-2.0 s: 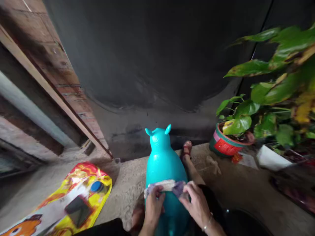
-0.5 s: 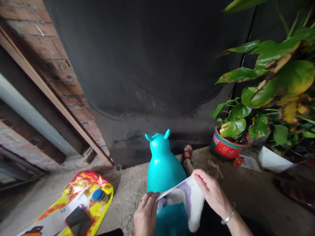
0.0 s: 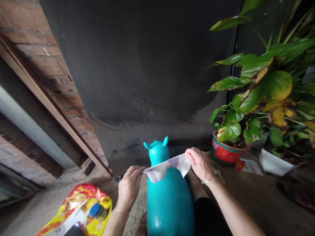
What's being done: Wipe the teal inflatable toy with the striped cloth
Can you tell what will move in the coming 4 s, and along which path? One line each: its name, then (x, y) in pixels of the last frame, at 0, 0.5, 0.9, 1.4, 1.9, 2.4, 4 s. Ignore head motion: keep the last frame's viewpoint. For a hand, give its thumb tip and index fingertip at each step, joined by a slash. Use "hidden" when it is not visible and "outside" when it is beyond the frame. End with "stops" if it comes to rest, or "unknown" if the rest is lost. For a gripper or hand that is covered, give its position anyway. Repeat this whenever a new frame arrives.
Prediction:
white and purple striped cloth: (166, 168) (168, 202) (165, 189) (165, 187) (168, 200) (164, 184) (165, 198)
left hand: (141, 173)/(145, 169) (145, 216)/(148, 206) (160, 191)/(155, 184) (158, 188)/(154, 181) (161, 207)/(157, 196) (159, 181)/(155, 174) (155, 208)/(155, 199)
right hand: (187, 154)/(185, 158) (190, 209)/(185, 202) (169, 184)/(169, 173) (168, 183)/(169, 173) (173, 205)/(176, 190) (168, 178)/(170, 168) (164, 212)/(159, 201)

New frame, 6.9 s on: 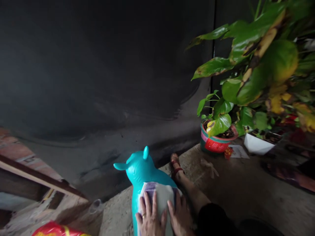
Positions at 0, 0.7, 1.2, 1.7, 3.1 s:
white and purple striped cloth: (161, 203) (159, 199) (166, 219) (159, 212) (159, 200)
left hand: (159, 210)/(154, 196) (159, 207)/(156, 194) (155, 228)/(156, 212) (148, 225)/(145, 212) (150, 207)/(146, 197)
right hand: (171, 202)/(176, 192) (161, 183)/(160, 171) (170, 223)/(175, 205) (160, 204)/(165, 187) (156, 155)/(159, 150)

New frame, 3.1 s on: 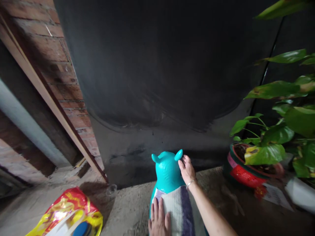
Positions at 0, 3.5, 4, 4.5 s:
white and purple striped cloth: (173, 208) (174, 218) (177, 219) (176, 203)
left hand: (164, 212)/(160, 200) (164, 220)/(158, 210) (165, 216)/(159, 205) (169, 205)/(160, 195)
right hand: (183, 161)/(184, 157) (180, 193)/(188, 188) (185, 220)/(197, 209) (180, 190)/(182, 178)

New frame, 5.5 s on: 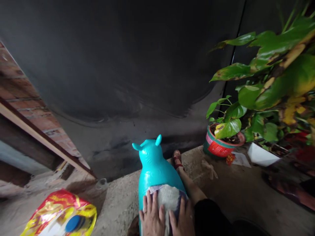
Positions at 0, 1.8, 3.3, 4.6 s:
white and purple striped cloth: (166, 202) (163, 208) (152, 191) (162, 215)
left hand: (157, 206)/(154, 194) (147, 223)/(144, 212) (141, 192)/(139, 189) (155, 207)/(160, 196)
right hand: (172, 210)/(181, 198) (171, 225)/(168, 208) (155, 197)/(148, 183) (170, 200)/(169, 206)

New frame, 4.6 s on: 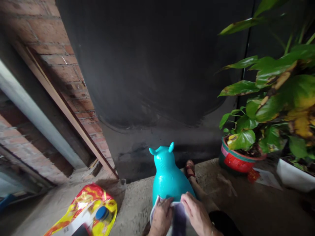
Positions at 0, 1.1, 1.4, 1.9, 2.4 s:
white and purple striped cloth: (176, 215) (170, 208) (166, 177) (174, 199) (173, 200)
left hand: (169, 208)/(174, 199) (151, 199)/(148, 198) (149, 190)/(151, 187) (155, 227)/(160, 216) (154, 229)/(159, 226)
right hand: (183, 200)/(182, 206) (181, 179)/(181, 182) (183, 172)/(181, 176) (196, 219)/(193, 224) (195, 215)/(194, 221)

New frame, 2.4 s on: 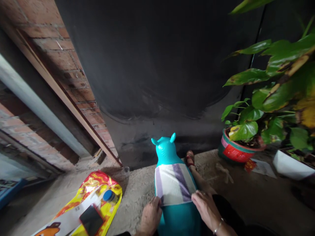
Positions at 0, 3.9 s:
white and purple striped cloth: (174, 184) (168, 188)
left hand: (156, 208)/(161, 206) (160, 192)/(156, 188)
right hand: (194, 197)/(193, 202) (169, 198)/(163, 186)

